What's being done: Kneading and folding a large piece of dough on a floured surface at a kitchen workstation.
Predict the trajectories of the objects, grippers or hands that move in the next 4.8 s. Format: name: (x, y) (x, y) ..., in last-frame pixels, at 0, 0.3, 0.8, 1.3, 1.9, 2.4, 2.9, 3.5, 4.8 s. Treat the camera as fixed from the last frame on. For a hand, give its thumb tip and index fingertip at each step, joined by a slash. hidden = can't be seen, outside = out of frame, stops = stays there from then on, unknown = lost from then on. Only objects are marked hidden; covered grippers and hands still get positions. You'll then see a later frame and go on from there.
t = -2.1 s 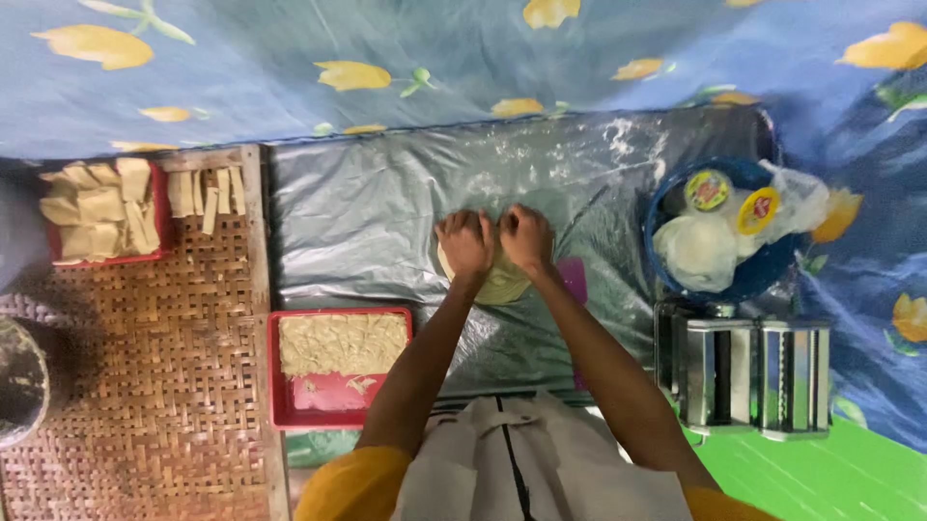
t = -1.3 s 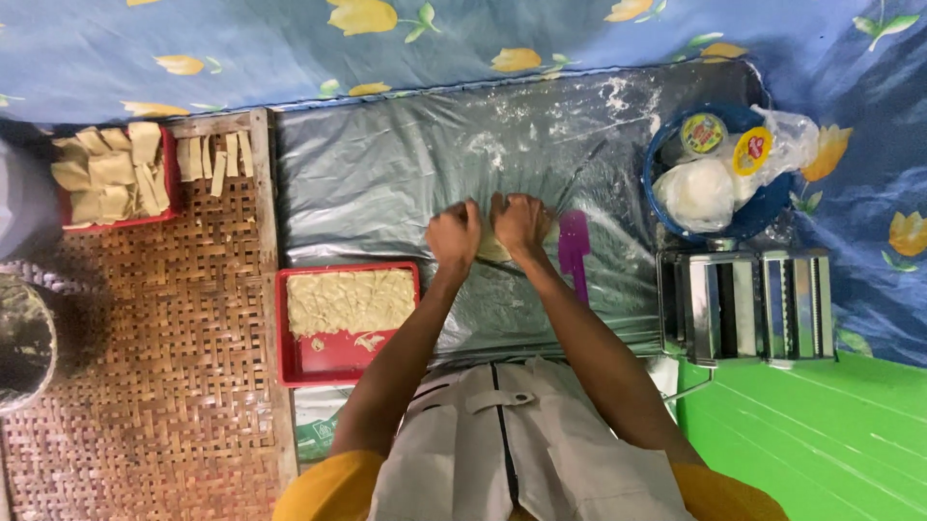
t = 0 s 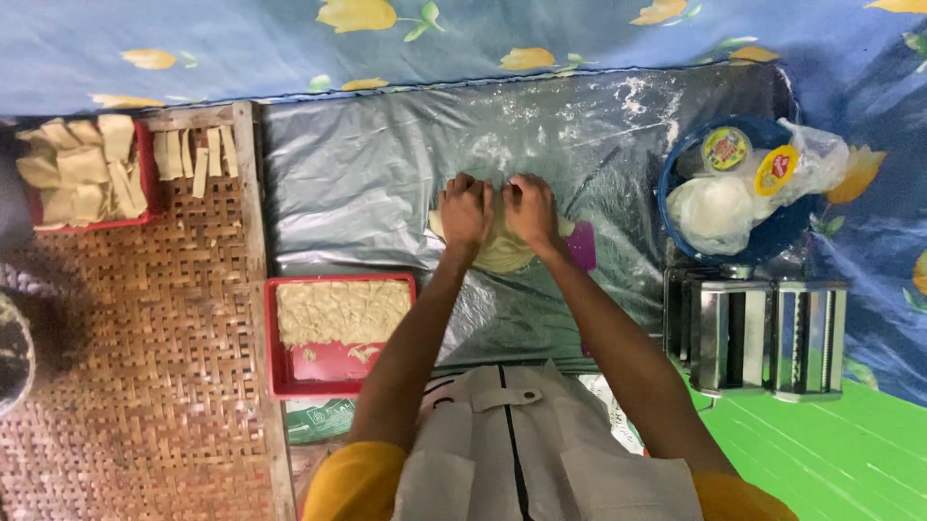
left hand: (489, 183)/(483, 192) (492, 201)/(484, 214) (482, 193)/(476, 204) (474, 190)/(461, 180) (481, 201)/(462, 205) (491, 247)/(477, 223) (511, 227)/(487, 208) (505, 203)/(487, 212) (493, 187)/(468, 198)
right hand: (510, 183)/(511, 188) (514, 189)/(513, 191) (500, 207)/(510, 214) (509, 189)/(513, 188) (525, 203)/(535, 196) (527, 235)/(542, 219) (525, 210)/(536, 184) (486, 271)/(480, 246) (486, 196)/(481, 174)

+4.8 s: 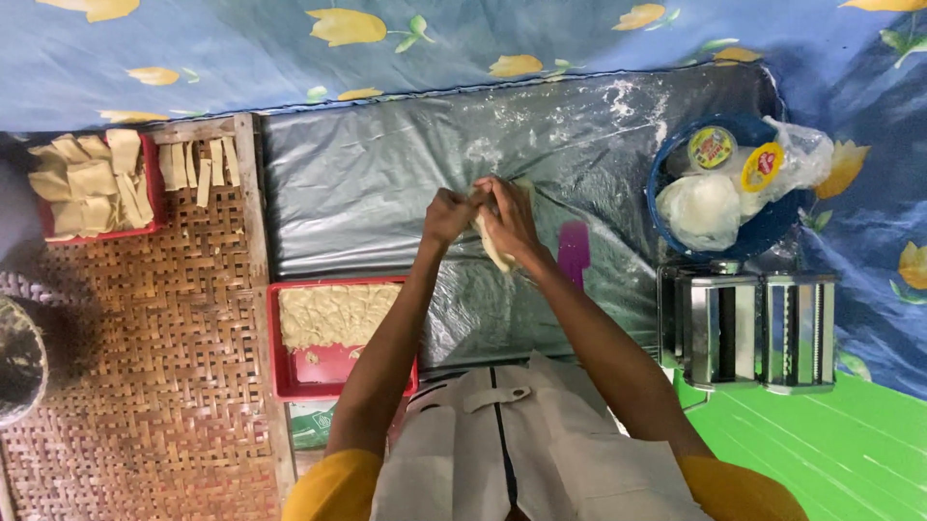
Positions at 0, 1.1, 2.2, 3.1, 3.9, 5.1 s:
large piece of pale dough: (500, 227) (500, 253) (491, 246) (497, 244) (491, 237) (489, 237)
left hand: (490, 192)/(466, 203) (481, 248)/(480, 258) (476, 199)/(475, 204) (480, 200)/(480, 217) (476, 199)/(467, 197) (476, 199)/(469, 200)
right hand: (482, 201)/(477, 179) (490, 209)/(499, 224) (503, 193)/(509, 200) (508, 211)/(506, 230) (505, 185)/(508, 192) (498, 192)/(507, 203)

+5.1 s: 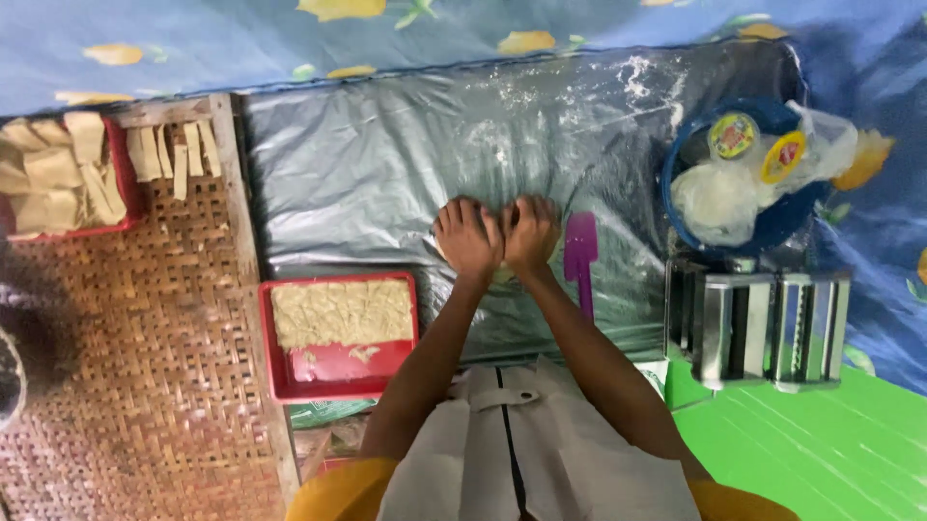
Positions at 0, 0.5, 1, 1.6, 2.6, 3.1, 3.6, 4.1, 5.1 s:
large piece of pale dough: (500, 249) (502, 247) (506, 247) (521, 255) (486, 239) (480, 235) (485, 233) (480, 236) (480, 245)
left hand: (486, 210)/(478, 209) (485, 197)/(470, 197) (502, 237)/(490, 215) (509, 268)/(496, 230) (470, 209)/(471, 201) (469, 177)/(471, 183) (464, 184)/(457, 191) (472, 172)/(462, 180) (452, 189)/(452, 194)
right hand: (509, 200)/(518, 210) (504, 185)/(515, 193) (524, 236)/(535, 201) (542, 247)/(546, 231) (490, 259)/(489, 219) (478, 248)/(490, 254) (501, 174)/(502, 179) (479, 163)/(492, 162) (487, 207)/(487, 209)

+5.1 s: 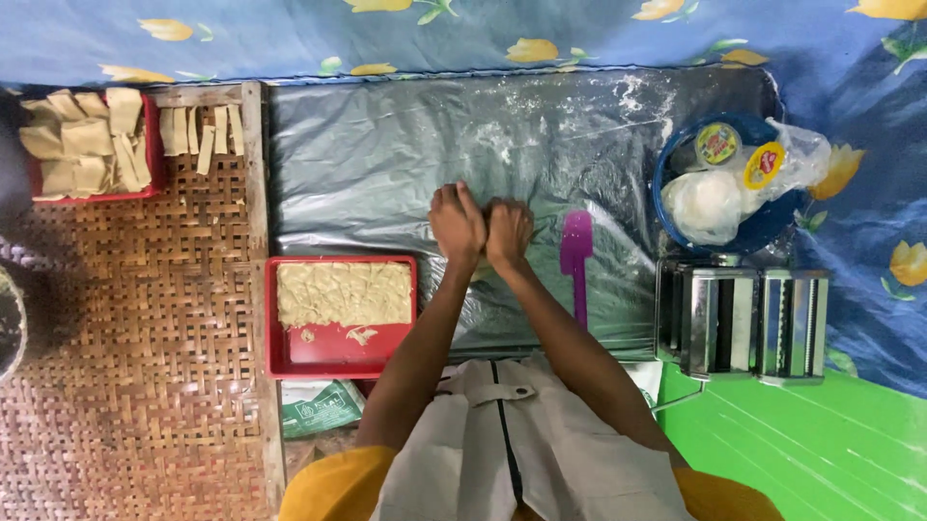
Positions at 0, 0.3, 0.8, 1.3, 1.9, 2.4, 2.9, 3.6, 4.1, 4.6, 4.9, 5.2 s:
large piece of pale dough: (484, 243) (480, 235) (481, 240) (486, 249) (483, 251) (481, 244) (483, 248) (491, 251) (506, 233) (480, 234) (483, 232) (486, 220)
left hand: (461, 185)/(460, 192) (462, 202)/(462, 197) (467, 202)/(462, 201) (473, 198)/(475, 221) (460, 187)/(463, 199) (466, 201)/(463, 208) (467, 191)/(462, 199) (482, 258)/(467, 230) (511, 226)/(500, 217) (436, 194)/(449, 190) (458, 182)/(462, 179) (468, 181)/(462, 183)
right hand: (491, 210)/(491, 212) (486, 207)/(493, 201) (489, 189)/(492, 196) (492, 199)/(501, 219) (491, 230)/(494, 230) (487, 198)/(494, 210) (498, 193)/(499, 197) (511, 255)/(518, 238) (517, 213)/(520, 196) (471, 282)/(468, 240) (503, 221)/(500, 215) (503, 185)/(500, 184)

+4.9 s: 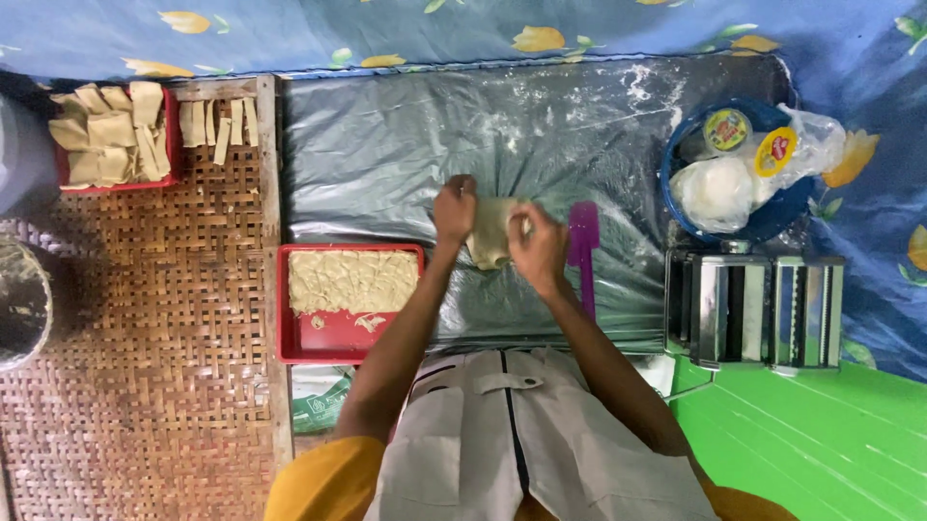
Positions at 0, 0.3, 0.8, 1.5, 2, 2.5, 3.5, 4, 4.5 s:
left hand: (467, 180)/(472, 177) (478, 180)/(472, 181) (482, 173)/(467, 170) (465, 210)/(470, 230) (460, 177)/(467, 186) (458, 177)/(463, 186) (481, 181)/(475, 209) (469, 199)/(463, 201) (469, 185)/(466, 191)
right hand: (513, 218)/(509, 212) (512, 183)/(510, 183) (516, 172)/(515, 177) (516, 210)/(513, 221) (497, 206)/(496, 202) (493, 194)/(501, 188) (513, 187)/(506, 184) (493, 198)/(501, 208) (499, 173)/(502, 189)

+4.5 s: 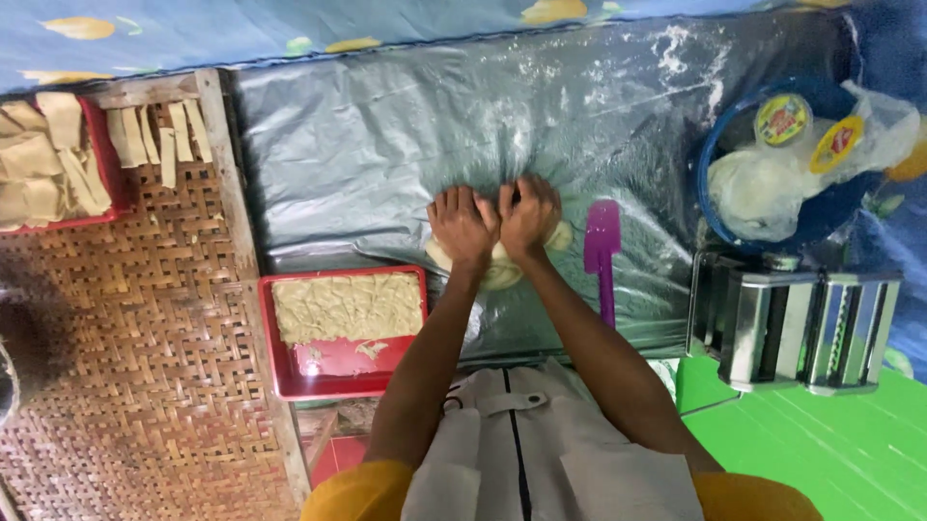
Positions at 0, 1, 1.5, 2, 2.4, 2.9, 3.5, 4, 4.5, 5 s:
large piece of pale dough: (498, 250) (511, 251) (512, 253) (532, 226) (533, 226) (524, 224) (514, 201) (514, 197) (513, 188) (528, 200)
left hand: (479, 196)/(475, 201) (503, 273)/(497, 212) (498, 275)/(482, 243) (553, 228)/(529, 218) (526, 184)/(517, 189) (500, 158)/(494, 153) (482, 148)/(452, 140) (480, 172)/(470, 161) (492, 165)/(462, 147) (501, 167)/(501, 133)
right hand: (513, 178)/(516, 195) (523, 249)/(542, 240) (542, 265)/(545, 235) (540, 203)/(540, 184) (531, 260)/(528, 241) (549, 171)/(549, 159) (541, 145)/(556, 120) (551, 171)/(554, 147) (535, 164)/(550, 144) (600, 179)/(605, 161)

